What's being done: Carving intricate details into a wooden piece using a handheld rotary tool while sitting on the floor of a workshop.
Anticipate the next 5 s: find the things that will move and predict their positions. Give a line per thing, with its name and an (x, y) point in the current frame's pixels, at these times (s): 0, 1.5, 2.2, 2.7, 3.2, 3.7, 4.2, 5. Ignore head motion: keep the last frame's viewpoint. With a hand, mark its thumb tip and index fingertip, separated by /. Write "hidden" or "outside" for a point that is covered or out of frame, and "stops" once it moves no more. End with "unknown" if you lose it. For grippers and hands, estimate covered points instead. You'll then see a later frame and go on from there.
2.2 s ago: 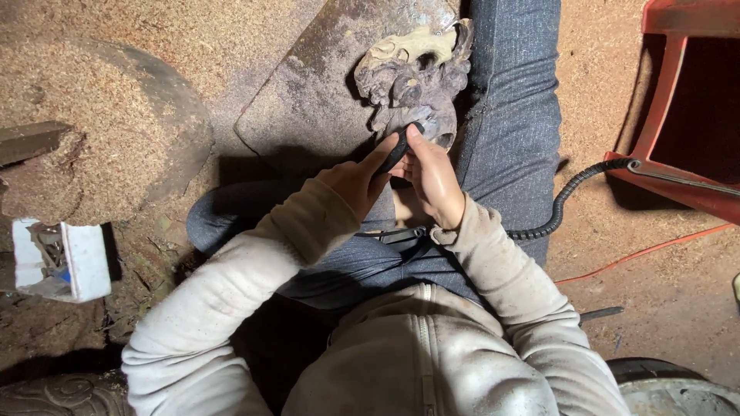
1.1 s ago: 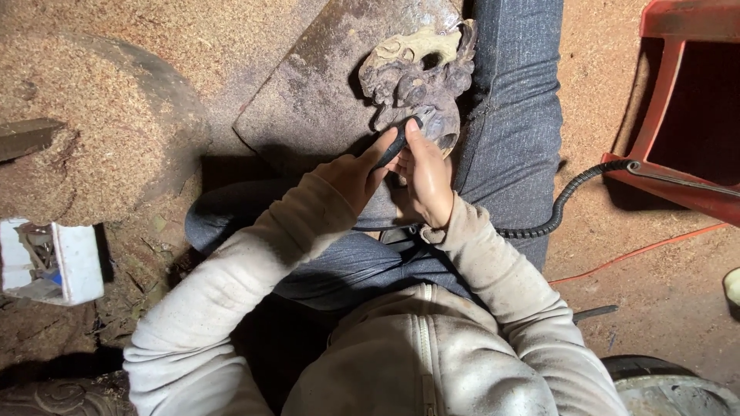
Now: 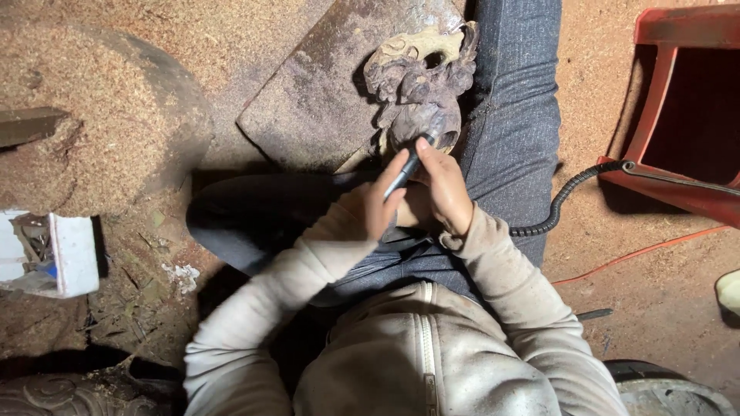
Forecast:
black handheld rotary tool: (405, 172) (450, 195) (456, 198) (452, 195) (458, 202) (462, 205) (444, 191) (432, 180)
left hand: (406, 188)/(407, 150) (467, 217)/(457, 197) (478, 212)/(474, 200) (474, 213)/(465, 208) (461, 223)/(429, 169) (456, 201)/(439, 148) (462, 217)/(438, 178) (448, 208)/(432, 165)
right hand: (419, 140)/(406, 157) (428, 171)/(439, 182) (420, 181)/(444, 184) (423, 176)/(450, 187) (440, 181)/(458, 192) (454, 180)/(465, 194) (423, 174)/(445, 182) (412, 165)/(434, 183)

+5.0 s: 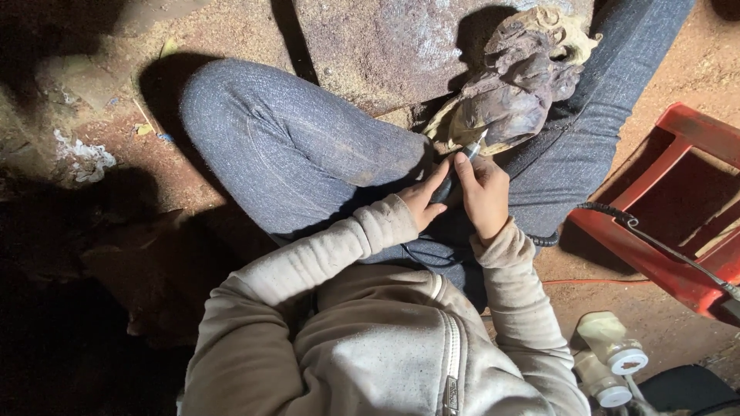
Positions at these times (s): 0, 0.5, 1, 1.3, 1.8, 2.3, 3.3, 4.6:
black handheld rotary tool: (452, 177) (450, 173) (454, 167) (459, 153) (450, 169) (459, 172) (457, 168) (446, 169)
left hand: (444, 208)/(448, 160) (439, 204)/(446, 160) (437, 196)/(452, 150) (429, 179)/(459, 138) (432, 198)/(446, 156) (443, 199)/(454, 157) (438, 194)/(455, 154) (432, 193)/(445, 154)
right hand: (456, 156)/(461, 183) (456, 151)/(458, 181) (470, 148)/(457, 166) (483, 136)/(457, 152) (454, 146)/(438, 168) (473, 153)/(460, 172) (474, 147)/(457, 164) (461, 153)/(451, 172)

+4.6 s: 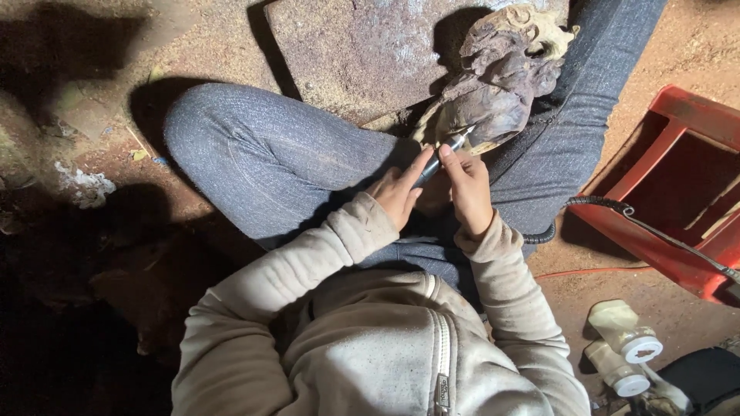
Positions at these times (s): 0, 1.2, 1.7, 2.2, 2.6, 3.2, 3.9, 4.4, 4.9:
black handheld rotary tool: (431, 166) (425, 175) (455, 165) (429, 162) (415, 158) (428, 156) (441, 160) (438, 157) (430, 159)
left hand: (420, 191)/(428, 151) (416, 204)/(416, 165) (445, 194)/(449, 151) (421, 197)/(416, 160) (412, 190)/(404, 151) (428, 190)/(421, 153) (437, 188)/(437, 153) (436, 184)/(432, 149) (433, 178)/(426, 144)
right hand: (444, 150)/(437, 169) (434, 161)/(427, 175) (465, 142)/(453, 164) (494, 136)/(515, 91) (508, 124)/(511, 95) (478, 155)/(481, 143) (448, 148)/(439, 167) (442, 145)/(435, 167) (434, 142)/(429, 166)

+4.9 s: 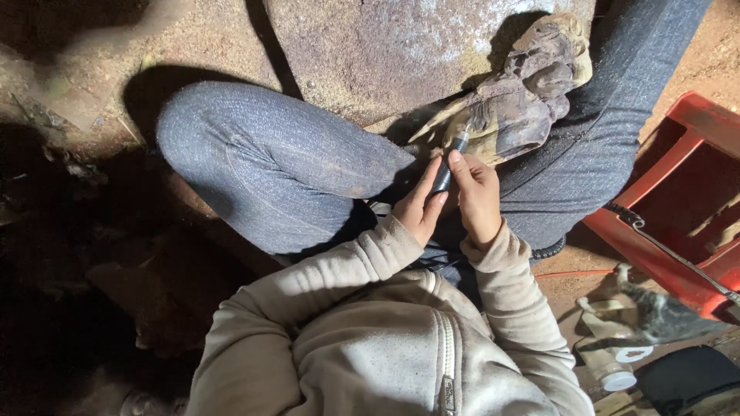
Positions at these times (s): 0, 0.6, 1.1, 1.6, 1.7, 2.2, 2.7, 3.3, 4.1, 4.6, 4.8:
black handheld rotary tool: (446, 170) (451, 164) (441, 169) (442, 161) (442, 159) (446, 152) (443, 153) (451, 147) (448, 143) stops
left hand: (448, 191)/(443, 153) (450, 190)/(447, 151) (440, 187)/(435, 154) (444, 177)/(442, 138) (442, 177)/(440, 139) (441, 175)/(444, 137) (441, 176)/(443, 138) (445, 170)/(456, 131) (438, 166)/(451, 125) stops
right hand: (452, 153)/(444, 176) (458, 148)/(447, 170) (448, 147)/(439, 169) (450, 140)/(438, 162) (449, 140)/(437, 162) (461, 137)/(444, 155) (459, 137)/(440, 146) (470, 135)/(450, 140) (467, 134)/(446, 140) stops

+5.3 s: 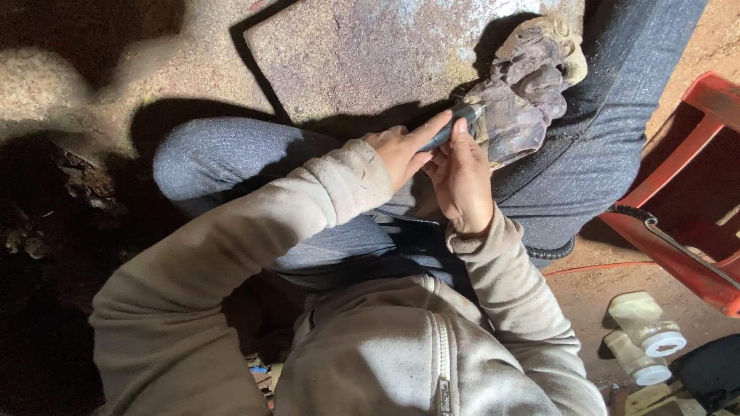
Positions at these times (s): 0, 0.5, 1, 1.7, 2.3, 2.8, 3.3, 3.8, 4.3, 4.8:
black handheld rotary tool: (443, 134) (445, 127) (446, 127) (440, 135) (442, 132) (445, 133) (454, 150) (452, 206) (450, 199) (450, 179)
left hand: (430, 154)/(448, 111) (432, 145)/(457, 104) (431, 148)/(457, 105) (424, 157)/(443, 113) (429, 154)/(448, 110) (433, 153)/(453, 110) (437, 173)/(458, 133) (447, 234)/(443, 192) (448, 224)/(442, 183) (440, 201)/(448, 164)
right hand: (464, 121)/(436, 129) (473, 117)/(439, 120) (473, 120)/(441, 121) (462, 124)/(438, 133) (466, 120)/(441, 124) (469, 121)/(442, 124) (477, 140)/(451, 138) (460, 182)/(447, 198) (460, 172)/(449, 188) (471, 160)/(454, 181)

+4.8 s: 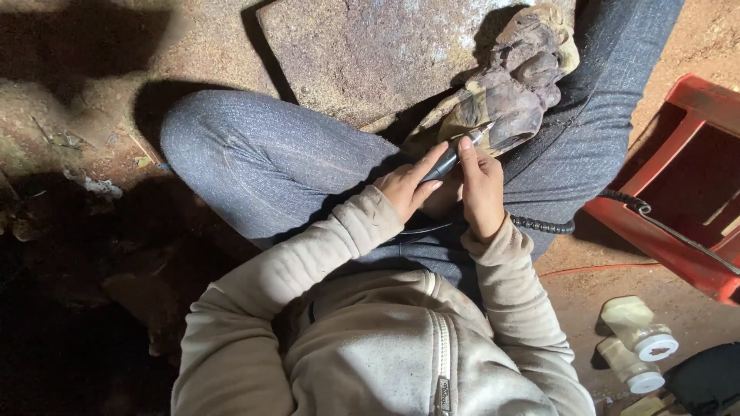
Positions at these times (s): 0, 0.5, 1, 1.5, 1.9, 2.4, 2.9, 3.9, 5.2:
black handheld rotary tool: (446, 162) (429, 170) (448, 137) (439, 142) (439, 143) (458, 129) (436, 155) (447, 187) (459, 200)
left hand: (438, 184)/(444, 148) (425, 190)/(431, 154) (434, 155)/(453, 115) (423, 164)/(440, 124) (422, 160)/(443, 119) (441, 153)/(464, 112) (424, 176)/(437, 134) (452, 216)/(440, 176) (467, 222)/(451, 193)
right hand: (465, 141)/(450, 164) (439, 147)/(423, 167) (477, 117)/(449, 131) (463, 123)/(439, 137) (467, 126)/(437, 137) (487, 115)/(453, 125) (460, 133)/(436, 143) (451, 161)/(450, 182) (450, 169)/(460, 190)

